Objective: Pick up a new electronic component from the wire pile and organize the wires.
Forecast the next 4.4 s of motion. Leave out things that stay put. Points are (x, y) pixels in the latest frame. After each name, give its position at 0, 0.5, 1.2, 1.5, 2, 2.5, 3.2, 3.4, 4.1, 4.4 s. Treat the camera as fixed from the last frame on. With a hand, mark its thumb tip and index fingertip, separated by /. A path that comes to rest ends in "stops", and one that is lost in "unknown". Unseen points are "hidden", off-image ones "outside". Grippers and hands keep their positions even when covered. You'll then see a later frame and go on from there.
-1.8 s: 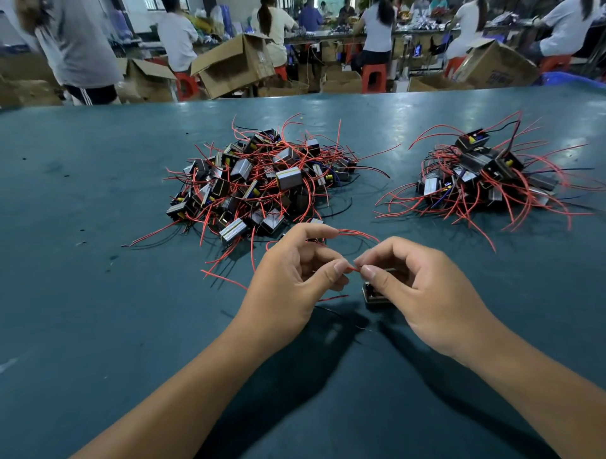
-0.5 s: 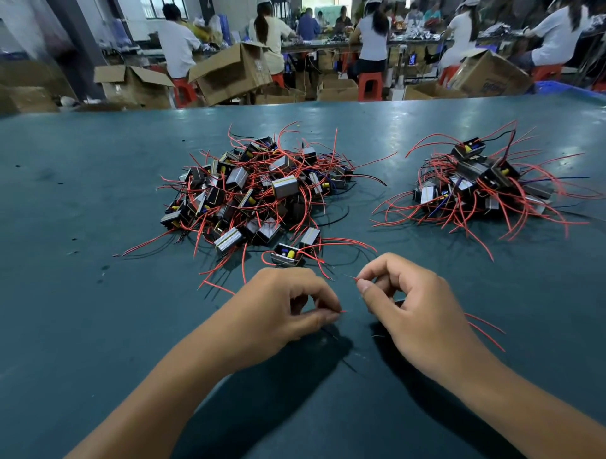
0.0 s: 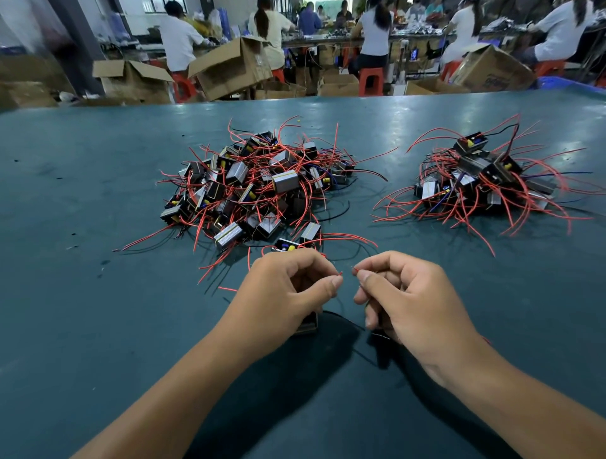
black component with red and black wires: (307, 323) (311, 325) (320, 324) (318, 323) stops
black component with red and black wires: (382, 334) (381, 340) (369, 318) (367, 317) hidden hidden hidden hidden hidden hidden
left hand: (341, 280)/(337, 285) (344, 281)/(340, 289) (347, 288)/(347, 287) (342, 283)/(342, 283) (340, 270)/(332, 290) (329, 273)/(331, 273) (341, 280)/(333, 292) (343, 275)/(331, 295) (340, 288)/(338, 276) (343, 284)/(334, 285)
right hand: (361, 272)/(356, 275) (352, 274)/(349, 279) (348, 274)/(351, 284) (346, 276)/(351, 285) (341, 289)/(346, 292) (345, 287)/(350, 293) (344, 294)/(344, 297) (343, 291)/(348, 296) (346, 290)/(348, 295) (344, 295)/(349, 301)

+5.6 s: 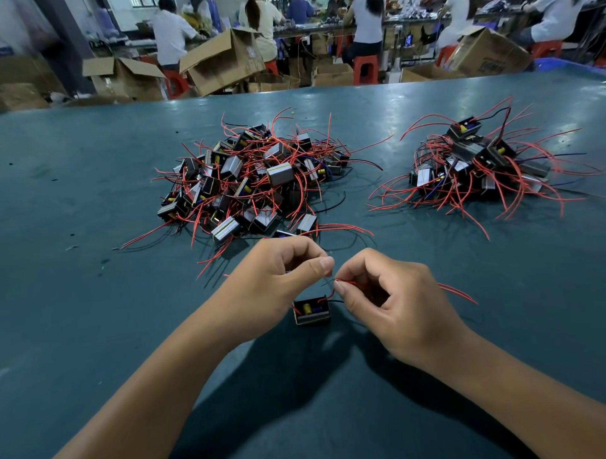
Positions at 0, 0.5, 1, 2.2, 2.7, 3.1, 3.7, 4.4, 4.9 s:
black component with red and black wires: (312, 310) (311, 311) (313, 312) (316, 315) (313, 310) (314, 311) (316, 297) stops
left hand: (331, 259)/(327, 278) (331, 264)/(329, 265) (328, 275)/(332, 267) (331, 277)/(329, 281) (327, 270)/(329, 274) (336, 282)/(340, 276) (336, 305)/(336, 298) (355, 303)/(337, 301) (348, 302)/(334, 302)
right hand: (337, 285)/(343, 288) (339, 282)/(345, 288) (339, 282)/(343, 287) (340, 286)/(342, 290) (341, 279)/(347, 286) (342, 275)/(347, 283) (352, 256)/(355, 263) (387, 212)/(394, 279) (387, 228)/(353, 270)

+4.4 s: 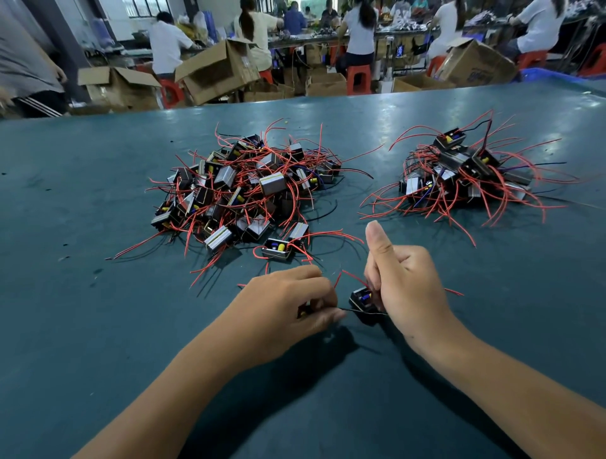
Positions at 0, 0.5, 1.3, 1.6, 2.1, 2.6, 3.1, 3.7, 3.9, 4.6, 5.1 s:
black component with red and black wires: (307, 309) (305, 306) (311, 321) (311, 322) (313, 324) (314, 326) (315, 327) (316, 327) (312, 324) stops
black component with red and black wires: (365, 303) (365, 297) (364, 300) (360, 300) (353, 301) (350, 300) (349, 299) (350, 298) (350, 299) (377, 301) (377, 304)
left hand: (345, 309)/(328, 308) (338, 308)/(325, 309) (329, 284)/(332, 281) (327, 275)/(325, 285) (329, 276)/(327, 288) (330, 277)/(328, 288) (334, 277)/(332, 286) (336, 279)/(338, 282) (331, 265)/(331, 264) (321, 273)/(319, 290) (330, 278)/(326, 273)
right hand: (374, 221)/(383, 286) (375, 236)/(343, 277) (350, 265)/(349, 274) (348, 269)/(343, 272) (339, 269)/(338, 273) (337, 269)/(337, 272) (336, 267)/(339, 275) (340, 267)/(341, 275) (338, 269)/(339, 276) (337, 282)/(337, 288) (338, 286)/(338, 293)

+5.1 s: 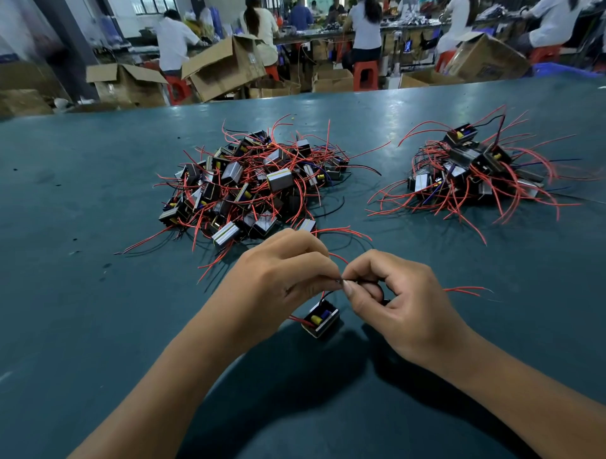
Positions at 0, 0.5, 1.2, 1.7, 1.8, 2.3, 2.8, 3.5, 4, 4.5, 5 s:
black component with red and black wires: (385, 302) (385, 305) (361, 315) (360, 317) (361, 318) (360, 319) hidden hidden (365, 313) (379, 317) (377, 324)
left hand: (337, 275)/(333, 270) (336, 280)/(327, 298) (334, 273)/(332, 270) (339, 279)/(336, 275) (337, 276)/(334, 275) (338, 276)/(344, 272) (336, 277)/(325, 295) (342, 275)/(340, 281) (331, 276)/(328, 278) (304, 246)/(301, 251) (336, 273)/(334, 279)
right hand: (345, 284)/(346, 291) (342, 286)/(343, 291) (345, 283)/(348, 289) (345, 284)/(347, 290) (344, 285)/(346, 291) (342, 287)/(344, 290) (340, 291)/(342, 294) (347, 277)/(352, 284) (348, 272)/(350, 282) (367, 250)/(364, 260) (347, 271)/(354, 283)

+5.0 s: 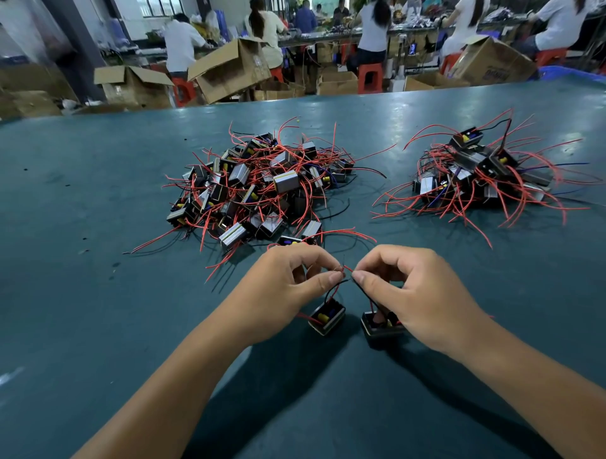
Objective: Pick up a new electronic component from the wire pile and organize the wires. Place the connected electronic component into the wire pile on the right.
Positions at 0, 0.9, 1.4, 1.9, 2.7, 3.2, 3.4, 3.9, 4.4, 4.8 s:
black component with red and black wires: (327, 317) (324, 315) (337, 279) (343, 277) (383, 265) hidden hidden hidden hidden hidden
black component with red and black wires: (383, 325) (379, 319) (370, 280) (361, 276) (396, 261) hidden hidden hidden hidden hidden
left hand: (342, 274)/(340, 280) (328, 297)/(305, 297) (337, 277)/(330, 283) (355, 289)/(337, 283) (367, 285)/(351, 268) (348, 278)/(343, 279) (347, 279)/(342, 283) (349, 284)/(342, 289) (292, 240)/(291, 255) (284, 245)/(280, 260)
right hand: (354, 272)/(360, 284) (364, 319)/(372, 299) (363, 270)/(365, 268) (362, 271)/(355, 269) (381, 255)/(380, 259) (465, 159)/(473, 150) (485, 146)/(479, 135) (463, 181)/(478, 136) (465, 169)/(473, 156) (419, 179)/(411, 161)

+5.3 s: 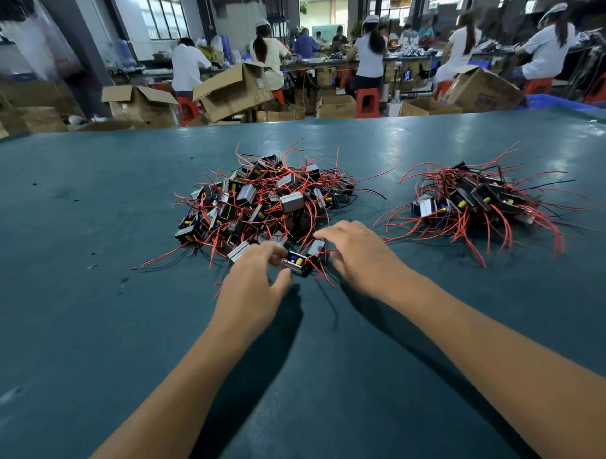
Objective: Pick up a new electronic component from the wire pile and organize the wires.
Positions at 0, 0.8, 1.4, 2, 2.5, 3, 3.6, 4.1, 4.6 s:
black component with yellow and blue parts: (296, 263) (288, 264) (280, 288) (281, 289) (282, 290) (282, 290) (282, 290) (282, 290) hidden
silver-sided component with red wires: (316, 248) (388, 269) (380, 294) (387, 322) (386, 325) (385, 318) (384, 324) (385, 320) (381, 317)
left hand: (287, 268)/(289, 257) (303, 265)/(291, 254) (295, 293)/(287, 277) (294, 289)/(290, 270) (360, 325)/(355, 335) (399, 390)/(408, 393) (356, 318)/(346, 318) (354, 329)/(341, 334) (349, 321)/(334, 328)
right hand: (333, 251)/(315, 234) (387, 262)/(386, 249) (384, 288)/(368, 286) (380, 311)/(373, 308) (456, 206)/(442, 195) (369, 317)/(371, 309) (364, 326)/(369, 323) (373, 318)/(383, 317) (376, 302)/(386, 311)

